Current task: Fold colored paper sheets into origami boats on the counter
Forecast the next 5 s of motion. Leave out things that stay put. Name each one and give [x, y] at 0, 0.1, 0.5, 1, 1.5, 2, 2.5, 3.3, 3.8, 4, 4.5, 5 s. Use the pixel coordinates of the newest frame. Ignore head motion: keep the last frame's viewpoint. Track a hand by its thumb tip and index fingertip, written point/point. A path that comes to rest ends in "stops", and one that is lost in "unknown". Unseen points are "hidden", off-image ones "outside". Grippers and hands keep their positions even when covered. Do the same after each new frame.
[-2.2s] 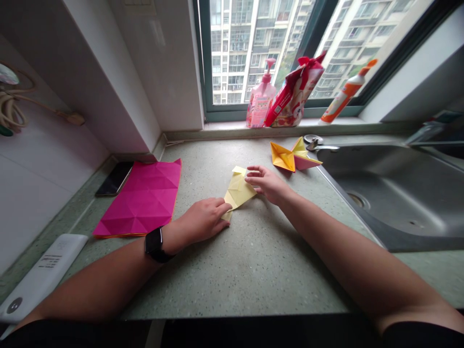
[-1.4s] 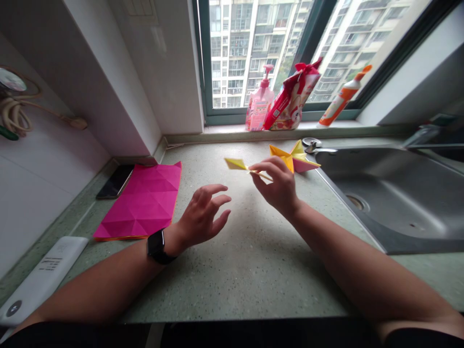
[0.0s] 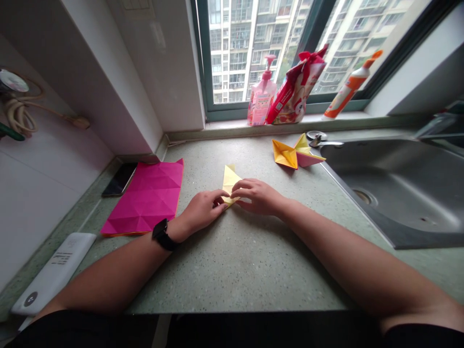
pale yellow folded paper: [231, 185] [231, 184] [231, 185] [231, 185] [231, 184] [231, 184] [230, 185] [230, 188] [231, 186] [227, 186] [226, 192] [220, 190]
left hand: [226, 204]/[230, 200] [227, 205]/[231, 201] [225, 205]/[229, 200] [225, 206]/[228, 201] [225, 208]/[227, 209] [227, 214]/[230, 215] [222, 220]/[219, 225] [223, 218]/[217, 223] [222, 209]/[220, 211] [212, 202]/[213, 206] [215, 202]/[218, 202] [234, 215]/[236, 215]
right hand: [237, 201]/[232, 201] [236, 203]/[231, 204] [236, 203]/[231, 204] [236, 203]/[231, 203] [235, 208]/[232, 210] [235, 206]/[233, 209] [234, 207]/[232, 210] [237, 200]/[236, 203] [241, 187]/[238, 189] [235, 196]/[232, 199] [246, 183]/[233, 177] [243, 183]/[241, 185]

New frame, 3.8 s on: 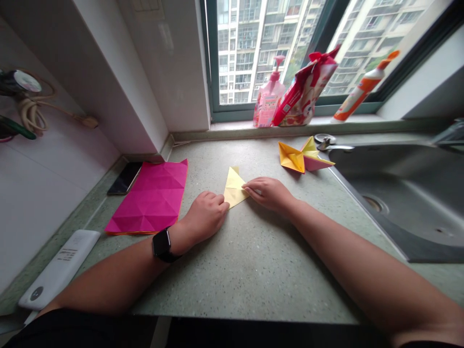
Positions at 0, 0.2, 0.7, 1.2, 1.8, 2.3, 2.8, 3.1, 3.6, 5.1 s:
pale yellow folded paper: [235, 189] [231, 188] [230, 194] [224, 192] stops
left hand: [226, 211]/[223, 214] [215, 204]/[217, 208] [218, 204]/[221, 204] [237, 219]/[239, 218] [225, 209]/[230, 209] [232, 215]/[243, 211] [233, 215]/[244, 211] [234, 216]/[245, 212] [234, 215]/[244, 213] [241, 220]/[245, 215]
right hand: [245, 190]/[242, 192] [239, 199]/[235, 201] [250, 186]/[238, 179] [247, 185]/[245, 188] [241, 200]/[233, 197] stops

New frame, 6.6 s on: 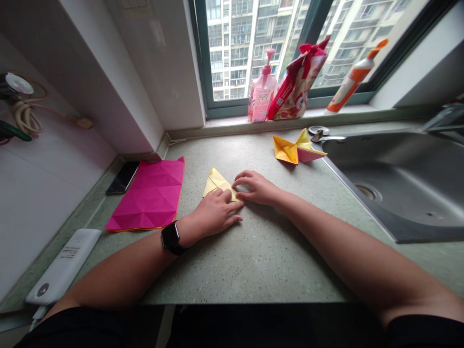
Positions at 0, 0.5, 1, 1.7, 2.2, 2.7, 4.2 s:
pale yellow folded paper: [218, 185] [220, 185] [223, 190] [231, 202] [234, 204] [234, 202] [227, 182]
left hand: [241, 219]/[242, 206] [231, 206]/[226, 209] [225, 194]/[220, 180] [236, 211]/[226, 186] [239, 217]/[231, 190] [238, 216]/[233, 186] [229, 196]/[222, 180]
right hand: [237, 196]/[231, 190] [236, 197]/[231, 190] [236, 198]/[233, 193] [238, 182]/[234, 182] [236, 180]/[235, 181] [236, 181]/[235, 180] [227, 197]/[216, 176]

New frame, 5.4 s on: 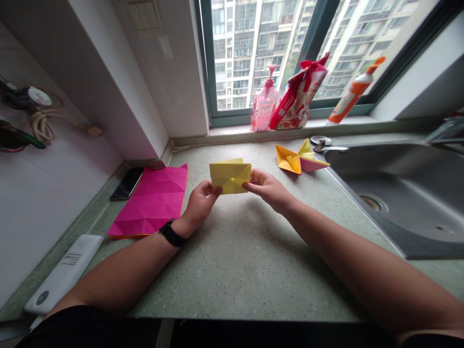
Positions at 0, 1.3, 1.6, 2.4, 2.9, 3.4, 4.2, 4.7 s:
pale yellow folded paper: [231, 177] [231, 201] [230, 201] [241, 212] [236, 210] stops
left hand: [223, 187]/[219, 188] [246, 238]/[258, 222] [246, 249]/[259, 223] [244, 223]/[245, 204] [245, 224]/[236, 191] [245, 223]/[236, 191] [237, 216]/[233, 193] [219, 218]/[215, 199]
right hand: [240, 185]/[237, 175] [239, 198]/[233, 199] [238, 200]/[231, 202] [236, 194]/[229, 195] [235, 209]/[229, 191] [236, 216]/[230, 192] [242, 219]/[235, 193] [241, 219]/[234, 193]

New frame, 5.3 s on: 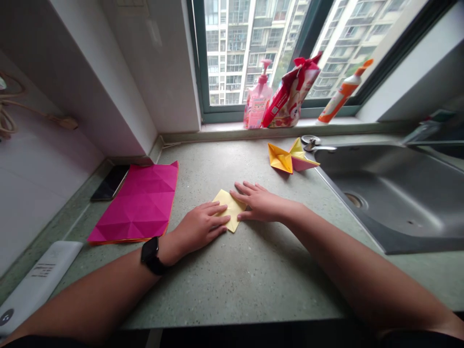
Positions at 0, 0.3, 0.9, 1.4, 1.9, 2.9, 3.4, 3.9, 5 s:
pale yellow folded paper: [230, 209] [229, 210] [231, 210] [227, 210] [227, 217] [228, 220] [232, 217] stops
left hand: [225, 228]/[231, 223] [225, 226]/[230, 223] [225, 227]/[226, 222] [220, 217]/[225, 217] [218, 217]/[220, 219] [216, 212]/[215, 213] [216, 219]/[230, 215] [223, 226]/[232, 215] [224, 227]/[232, 218]
right hand: [235, 220]/[228, 194] [242, 215]/[238, 206] [245, 219]/[239, 211] [237, 219]/[232, 213] [238, 217]/[235, 220] [235, 207]/[241, 213] [236, 200]/[239, 206] [232, 206]/[231, 193] [232, 206]/[225, 199]

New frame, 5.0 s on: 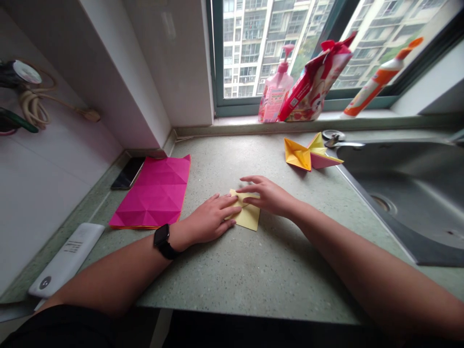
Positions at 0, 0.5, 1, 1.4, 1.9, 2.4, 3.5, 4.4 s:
left hand: [235, 222]/[243, 213] [236, 224]/[243, 212] [232, 217]/[231, 218] [227, 224]/[221, 225] [237, 229]/[241, 214] [233, 219]/[237, 217] [225, 214]/[222, 223] [227, 207]/[221, 187]
right hand: [244, 201]/[236, 194] [243, 203]/[237, 198] [244, 203]/[237, 198] [244, 203]/[236, 198] [244, 203]/[237, 197] [242, 206]/[237, 187] [250, 182]/[243, 182] [243, 197]/[232, 176]

